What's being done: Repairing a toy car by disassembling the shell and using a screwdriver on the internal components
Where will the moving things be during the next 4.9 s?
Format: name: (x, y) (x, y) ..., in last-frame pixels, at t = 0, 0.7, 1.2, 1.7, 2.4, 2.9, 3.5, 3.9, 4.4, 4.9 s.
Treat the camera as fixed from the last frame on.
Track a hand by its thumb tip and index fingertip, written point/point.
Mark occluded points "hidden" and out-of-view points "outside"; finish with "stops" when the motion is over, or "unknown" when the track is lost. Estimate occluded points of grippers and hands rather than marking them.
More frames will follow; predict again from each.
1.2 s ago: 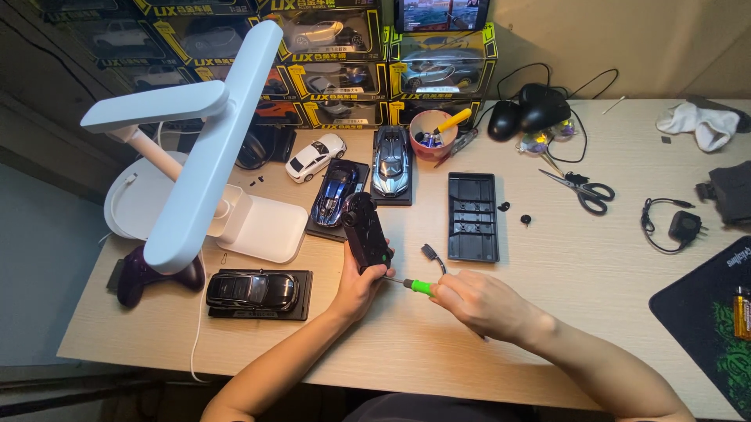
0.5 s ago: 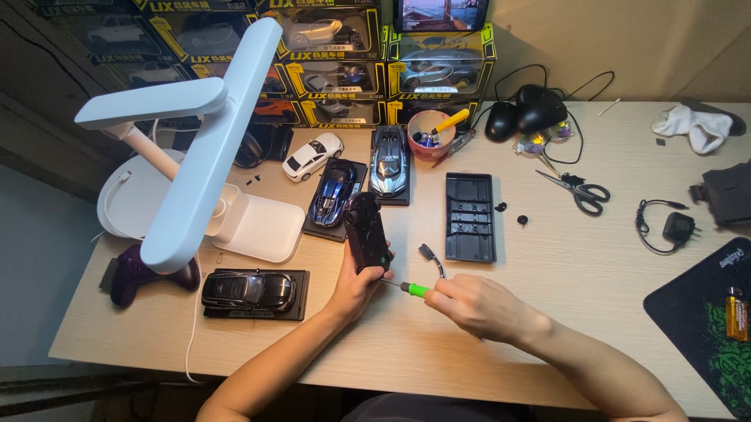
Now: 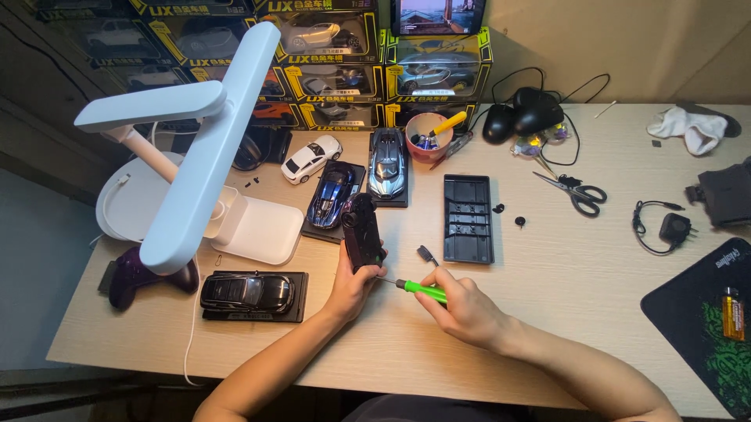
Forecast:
purple toy car: (363, 234) (363, 233) (370, 237) (362, 231) (393, 247) (361, 228) (354, 222) (382, 240) (385, 247) (381, 242)
green-handled screwdriver: (418, 288) (418, 288) (429, 289) (464, 258) (504, 246) (507, 246) (526, 243) (562, 240) (539, 250) (529, 244)
left hand: (382, 268)/(365, 240) (381, 266)/(364, 240) (359, 244)/(370, 234) (373, 253)/(344, 221) (378, 257)/(370, 245) (349, 240)/(359, 230) (353, 240)/(348, 225) (384, 266)/(366, 236) (385, 268)/(370, 238) (385, 264)/(362, 236)
right hand: (423, 298)/(423, 288) (425, 301)/(432, 289) (440, 300)/(445, 289) (477, 264)/(491, 270) (514, 259)/(533, 257) (519, 260)/(535, 257) (536, 256)/(555, 254) (571, 245)/(594, 248) (542, 255)/(569, 259) (534, 257)/(546, 252)

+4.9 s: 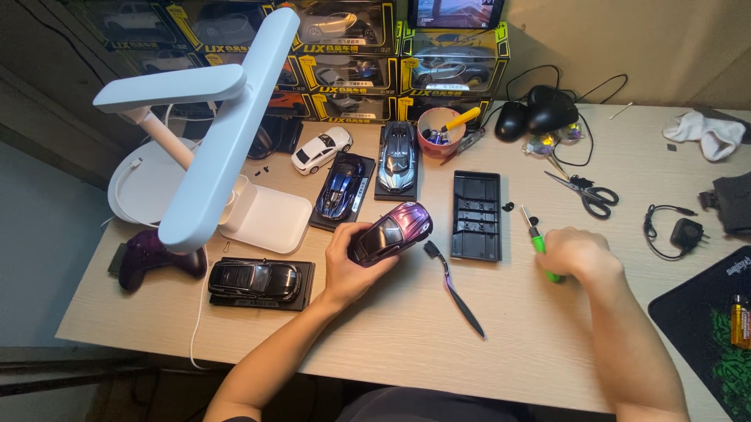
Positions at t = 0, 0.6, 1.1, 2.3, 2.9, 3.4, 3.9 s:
purple toy car: (391, 233) (399, 245) (401, 261) (430, 283) (409, 262) (405, 275) (444, 314)
black and purple toothbrush: (452, 288) (452, 288) (452, 288) (452, 288) (452, 288) (452, 288) (479, 307)
left hand: (394, 256)/(372, 227) (385, 260)/(382, 260) (378, 263)/(372, 258) (415, 287)/(420, 269) (384, 238)/(378, 224) (401, 260)/(384, 236) (423, 300)/(430, 279)
right hand: (543, 256)/(555, 251) (478, 247)/(486, 211) (435, 268)/(429, 259) (430, 272)/(436, 235) (413, 296)/(412, 247) (403, 315)/(402, 269) (450, 356)/(448, 322)

